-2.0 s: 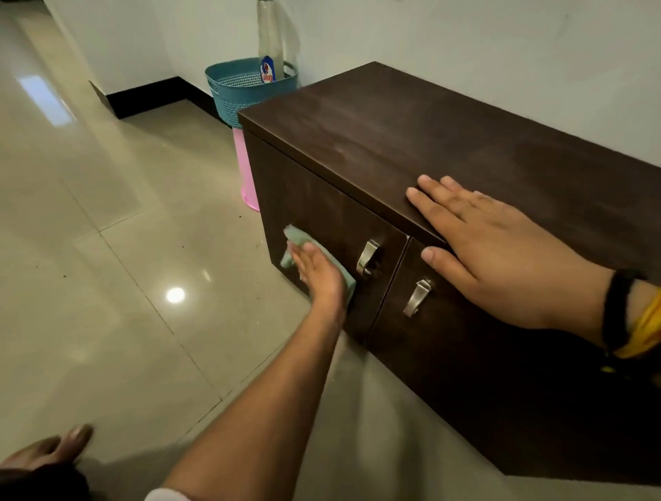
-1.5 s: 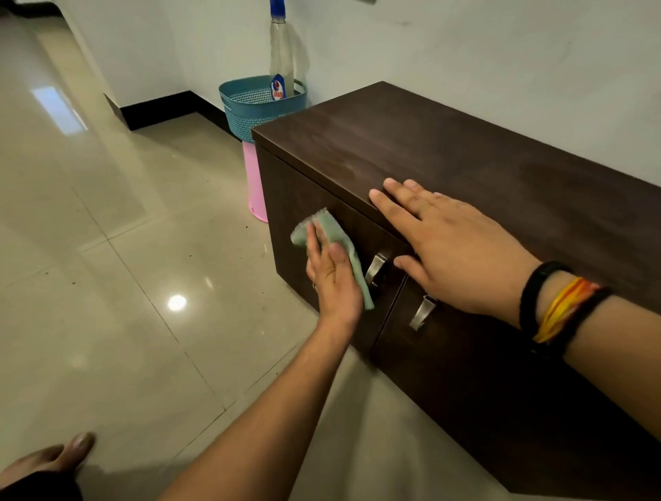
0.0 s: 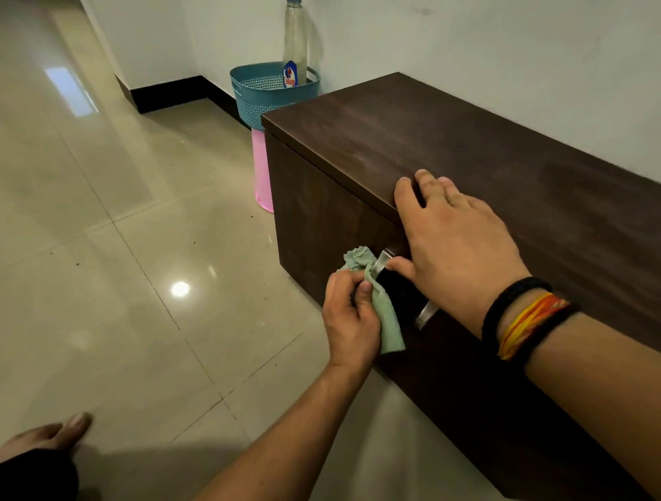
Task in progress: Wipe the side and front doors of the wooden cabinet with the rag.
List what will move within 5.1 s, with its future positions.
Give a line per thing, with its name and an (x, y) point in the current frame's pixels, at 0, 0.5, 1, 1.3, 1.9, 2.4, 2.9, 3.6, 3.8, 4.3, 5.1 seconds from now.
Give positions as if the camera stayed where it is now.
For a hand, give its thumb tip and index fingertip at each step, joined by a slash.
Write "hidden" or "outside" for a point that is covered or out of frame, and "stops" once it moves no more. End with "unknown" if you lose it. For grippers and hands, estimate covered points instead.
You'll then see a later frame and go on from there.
green cleaning rag: (379, 297) (378, 298) (380, 304) (395, 299) (409, 339) (430, 342) (434, 345) (419, 347) (432, 345) stops
left hand: (360, 279)/(370, 281) (359, 274)/(366, 285) (363, 272)/(369, 285) (371, 253)/(372, 271) (393, 290)/(397, 295) (418, 312)/(421, 315) (424, 305)/(429, 309) (416, 323)/(413, 316) (425, 310)/(423, 308) (420, 315)/(420, 313) (424, 312)/(422, 307)
right hand: (385, 261)/(401, 177) (383, 260)/(398, 172) (385, 260)/(398, 172) (386, 256)/(393, 172) (475, 313)/(443, 283) (444, 308)/(423, 279) (445, 308)/(433, 282) (445, 309)/(440, 287) (445, 308)/(438, 286) (449, 313)/(437, 288) (455, 320)/(440, 298)

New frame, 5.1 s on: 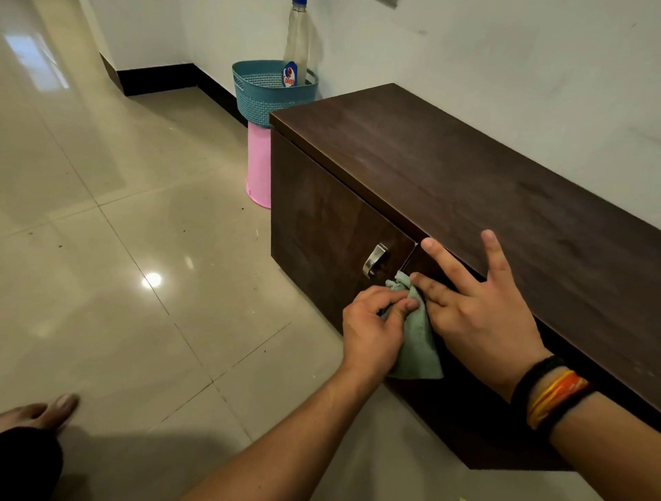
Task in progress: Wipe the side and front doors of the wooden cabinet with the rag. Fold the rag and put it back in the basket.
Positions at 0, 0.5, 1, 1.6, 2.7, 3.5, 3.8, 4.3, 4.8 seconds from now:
green cleaning rag: (414, 330) (405, 331) (386, 307) (441, 175) (561, 86) (589, 44) (599, 33) outside outside
left hand: (411, 300)/(409, 296) (404, 311)/(403, 313) (385, 279)/(377, 276) (449, 152)/(432, 96) outside outside outside outside outside
right hand: (438, 306)/(426, 287) (440, 307)/(430, 290) (435, 299)/(426, 283) (497, 122)/(500, 116) outside outside outside/(656, 12) outside outside

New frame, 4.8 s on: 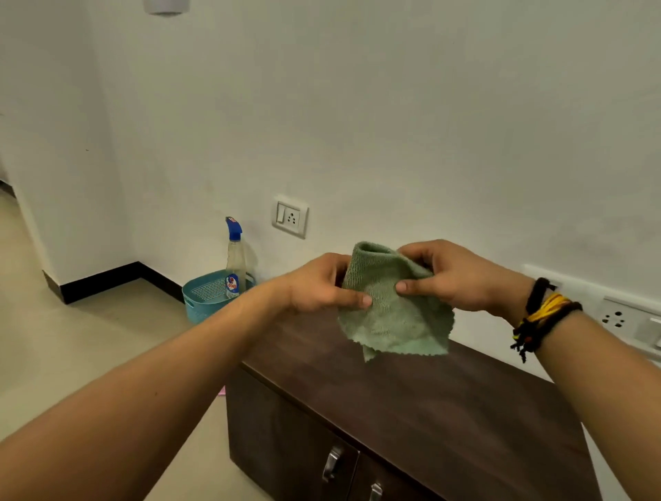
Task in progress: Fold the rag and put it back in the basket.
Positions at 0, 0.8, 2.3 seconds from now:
green cleaning rag: (393, 303) (346, 295) (256, 280)
left hand: (369, 304)/(373, 284) (341, 258)/(356, 250) (245, 269)/(246, 266)
right hand: (397, 283)/(387, 274) (350, 299)/(331, 273) (302, 280)/(303, 283)

